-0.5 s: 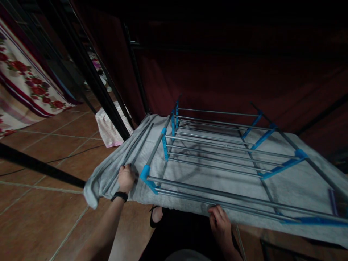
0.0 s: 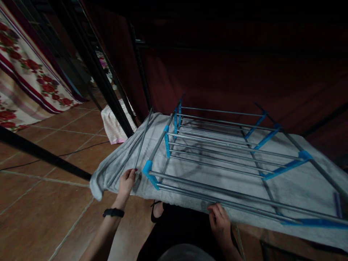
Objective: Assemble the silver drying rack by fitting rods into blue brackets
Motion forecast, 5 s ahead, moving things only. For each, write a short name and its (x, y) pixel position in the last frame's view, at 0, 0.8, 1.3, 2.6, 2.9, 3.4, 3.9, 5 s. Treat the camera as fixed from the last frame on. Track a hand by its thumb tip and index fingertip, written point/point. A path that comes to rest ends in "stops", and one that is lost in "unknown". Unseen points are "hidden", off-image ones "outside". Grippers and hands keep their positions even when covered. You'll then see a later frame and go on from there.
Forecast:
silver metal rod: (142, 141) (196, 163) (200, 204) (214, 200) (213, 199) (212, 199) (206, 196) (222, 202)
left hand: (136, 169)/(136, 173) (137, 192)/(135, 193) (166, 209)/(162, 207) (175, 198)/(188, 200) (184, 201)/(187, 196) (184, 202)/(189, 198) (193, 200)/(190, 195) unknown
right hand: (213, 212)/(208, 211) (214, 213)/(208, 211) (230, 208)/(228, 214) (284, 212)/(275, 207) (282, 212)/(274, 209) (283, 213)/(275, 211) (262, 212)/(257, 210) (193, 206)/(184, 200)

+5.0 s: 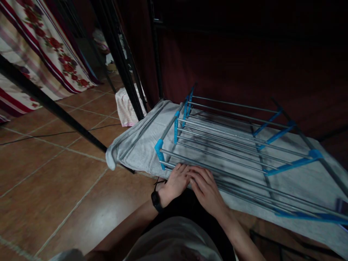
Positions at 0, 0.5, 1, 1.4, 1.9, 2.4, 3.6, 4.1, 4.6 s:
right hand: (193, 181)/(186, 175) (165, 169)/(166, 163) (166, 167)/(163, 166) (163, 167)/(164, 165) (163, 166)/(163, 164) (162, 164)/(164, 164) (162, 164)/(161, 162) unknown

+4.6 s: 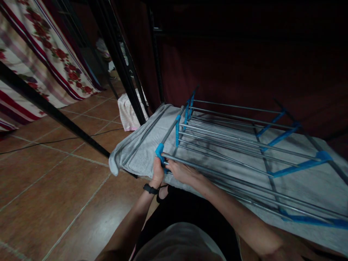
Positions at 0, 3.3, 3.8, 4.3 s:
silver drying rack with blue brackets: (229, 154) (223, 145) (226, 147) (231, 150)
right hand: (166, 166)/(165, 163) (170, 166)/(173, 167) (200, 189)/(195, 177) (312, 242)/(315, 233)

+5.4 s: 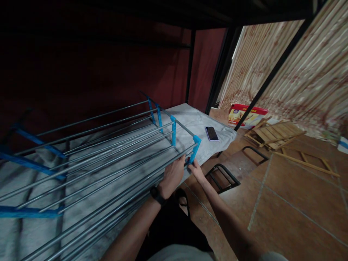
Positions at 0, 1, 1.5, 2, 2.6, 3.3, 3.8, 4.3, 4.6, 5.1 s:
left hand: (183, 162)/(185, 156) (183, 162)/(187, 157) (183, 163)/(186, 156) (183, 164)/(186, 156) (184, 166)/(189, 155) (177, 173)/(181, 172) (179, 172)/(179, 172) (188, 167)/(188, 163) (187, 166)/(187, 162) (189, 163)/(187, 163)
right hand: (190, 166)/(188, 161) (191, 158)/(189, 151) (190, 162)/(188, 155) (189, 163)/(189, 157) (192, 165)/(187, 156) (188, 169)/(185, 162) (187, 168)/(185, 164) (190, 166)/(186, 163) (189, 166)/(186, 164) (188, 163)/(184, 162)

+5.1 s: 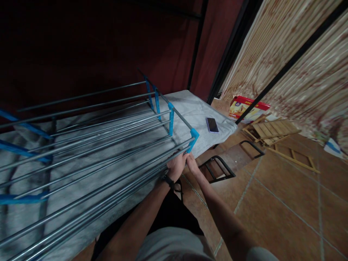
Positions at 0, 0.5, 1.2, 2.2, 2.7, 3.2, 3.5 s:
silver drying rack with blue brackets: (111, 152) (112, 153) (112, 156) (112, 151) (108, 145) (114, 143) (115, 144)
right hand: (186, 154)/(181, 152) (186, 154)/(181, 150) (185, 156)/(181, 156) (172, 138)/(170, 132) unknown

